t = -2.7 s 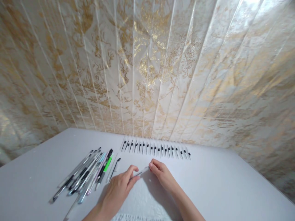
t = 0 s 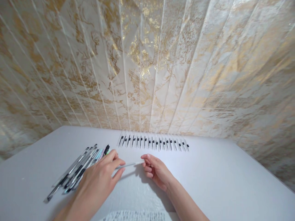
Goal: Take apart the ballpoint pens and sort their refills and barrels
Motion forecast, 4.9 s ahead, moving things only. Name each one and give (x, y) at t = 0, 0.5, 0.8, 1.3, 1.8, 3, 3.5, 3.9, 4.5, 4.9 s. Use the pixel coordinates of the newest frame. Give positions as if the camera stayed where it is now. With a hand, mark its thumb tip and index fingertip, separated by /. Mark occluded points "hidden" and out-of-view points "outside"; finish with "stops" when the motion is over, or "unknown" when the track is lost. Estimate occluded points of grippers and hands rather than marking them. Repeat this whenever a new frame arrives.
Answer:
clear pen barrel: (128, 165) (133, 172) (130, 165) (128, 162) (129, 164) (121, 160) (114, 168) stops
thin black pen refill: hidden hidden hidden hidden hidden (124, 167) (118, 168) (117, 168) stops
left hand: (121, 167)/(124, 168) (122, 176)/(124, 181) (119, 166)/(121, 171) (121, 161)/(123, 166) (124, 159)/(126, 163) (115, 168)/(117, 163) (98, 184)/(112, 164) (107, 177)/(113, 163) (111, 156)/(119, 150) (122, 158)/(126, 150)
right hand: (146, 156)/(142, 159) (149, 153)/(148, 160) (146, 155)/(143, 160) (143, 163)/(141, 161) (140, 167)/(139, 163) (134, 171)/(131, 160) (126, 170)/(123, 162) (124, 168)/(121, 160) (124, 166)/(120, 162) (117, 175)/(115, 175)

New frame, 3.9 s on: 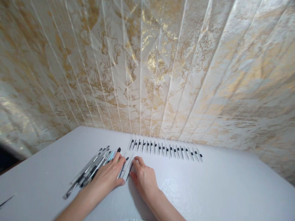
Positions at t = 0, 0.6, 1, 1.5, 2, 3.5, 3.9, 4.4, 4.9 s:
left hand: (119, 180)/(124, 166) (125, 159)/(131, 154) (135, 162)/(139, 154) (126, 158)/(128, 148) (127, 161)/(128, 150) (126, 172)/(132, 154) (124, 168)/(132, 153) (123, 168)/(131, 153) (120, 160)/(126, 148)
right hand: (135, 173)/(133, 164) (136, 171)/(132, 166) (129, 179)/(127, 179) (137, 163)/(135, 165) (140, 174)/(133, 166) (139, 169)/(132, 166) (138, 169)/(131, 167) (138, 169)/(131, 166) (139, 168)/(133, 163)

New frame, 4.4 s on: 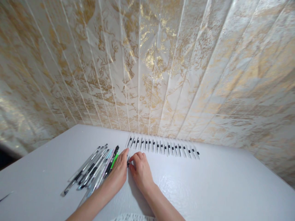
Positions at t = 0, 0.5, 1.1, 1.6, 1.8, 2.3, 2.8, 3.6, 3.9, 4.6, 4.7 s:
small black pen tip: (129, 164) (127, 167) (127, 167) (127, 167) (127, 167) (127, 167) (127, 167) (127, 167) (127, 167) (130, 170) (129, 171)
clear pen barrel: hidden hidden hidden (163, 195) (151, 182) (129, 157) (126, 166) (123, 152) (127, 141) stops
small black pen tip: hidden hidden hidden (171, 191) (158, 178) (133, 152) (130, 162) (128, 147) (131, 136) stops
left hand: (121, 165)/(129, 151) (118, 158)/(124, 146) (88, 154)/(88, 159) (161, 203)/(164, 204) unknown
right hand: (136, 167)/(129, 164) (137, 165)/(131, 161) (138, 161)/(136, 157) (170, 124)/(171, 123) (185, 122)/(184, 121) (142, 176)/(133, 164) (119, 185)/(125, 162) (128, 181)/(129, 160) (125, 183)/(128, 162) (138, 178)/(128, 164) (138, 176)/(128, 166)

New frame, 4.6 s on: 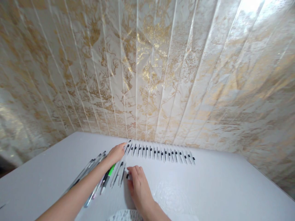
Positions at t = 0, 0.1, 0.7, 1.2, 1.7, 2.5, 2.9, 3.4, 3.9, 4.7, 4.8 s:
small black pen tip: (127, 176) (127, 177) (122, 175) stops
clear pen barrel: (126, 147) (126, 147) (121, 153) (122, 154) (122, 155) (121, 156) (121, 157) (121, 158) (128, 158) (150, 184) (150, 185)
small black pen tip: (130, 141) (130, 141) (125, 147) (126, 147) (126, 148) (125, 150) (126, 151) (125, 153) (133, 154) (155, 182) (154, 181)
left hand: (129, 149)/(128, 145) (129, 148)/(129, 145) (117, 156)/(122, 155) (117, 158)/(121, 157) (118, 158)/(122, 158) (117, 159)/(120, 159) (114, 161)/(119, 158) (112, 163)/(117, 159) (125, 163)/(128, 161) (145, 186)/(146, 195) (146, 186)/(149, 192)
right hand: (135, 185)/(126, 171) (135, 183)/(126, 173) (131, 177)/(124, 168) (132, 177)/(125, 170) (131, 177)/(123, 172) (130, 178)/(123, 175) (131, 177)/(122, 175) (131, 177)/(123, 174) (138, 157)/(135, 167) (153, 177)/(159, 190) (154, 177)/(159, 190)

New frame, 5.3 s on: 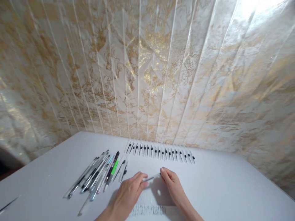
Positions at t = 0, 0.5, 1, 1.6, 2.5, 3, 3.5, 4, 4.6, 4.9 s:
clear pen barrel: (149, 178) (150, 178) (150, 178) (149, 177) (142, 172) (151, 173) (135, 175) (129, 169) (129, 167) (129, 166)
thin black pen refill: hidden hidden hidden hidden (155, 169) (154, 175) (139, 181) (131, 175) (130, 170) (129, 172)
small black pen tip: (160, 174) (162, 174) (162, 173) (166, 166) hidden hidden hidden hidden hidden hidden
left hand: (143, 183)/(146, 184) (143, 185)/(146, 180) (147, 179)/(145, 188) (146, 179)/(146, 188) (142, 175)/(142, 175) (150, 184)/(150, 193) (135, 182)/(133, 190) (129, 186)/(127, 176) (120, 180)/(125, 172) (120, 179)/(125, 172)
right hand: (161, 168)/(167, 180) (161, 167)/(168, 179) (162, 168)/(164, 178) (166, 167)/(165, 167) (166, 164)/(162, 165) (160, 158)/(158, 166) (133, 167)/(138, 173) (135, 172)/(134, 165) (131, 171)/(131, 164) (135, 168)/(132, 162)

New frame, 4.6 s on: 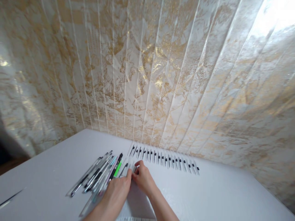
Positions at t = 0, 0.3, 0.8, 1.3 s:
clear pen barrel: (132, 171) (132, 170) (131, 173) (130, 177)
left hand: (123, 184)/(128, 176) (123, 182)/(128, 175) (136, 176)/(140, 172) (120, 168)/(126, 158)
right hand: (134, 175)/(134, 167) (138, 172)/(135, 166) (129, 192)/(131, 191) (141, 164)/(139, 173)

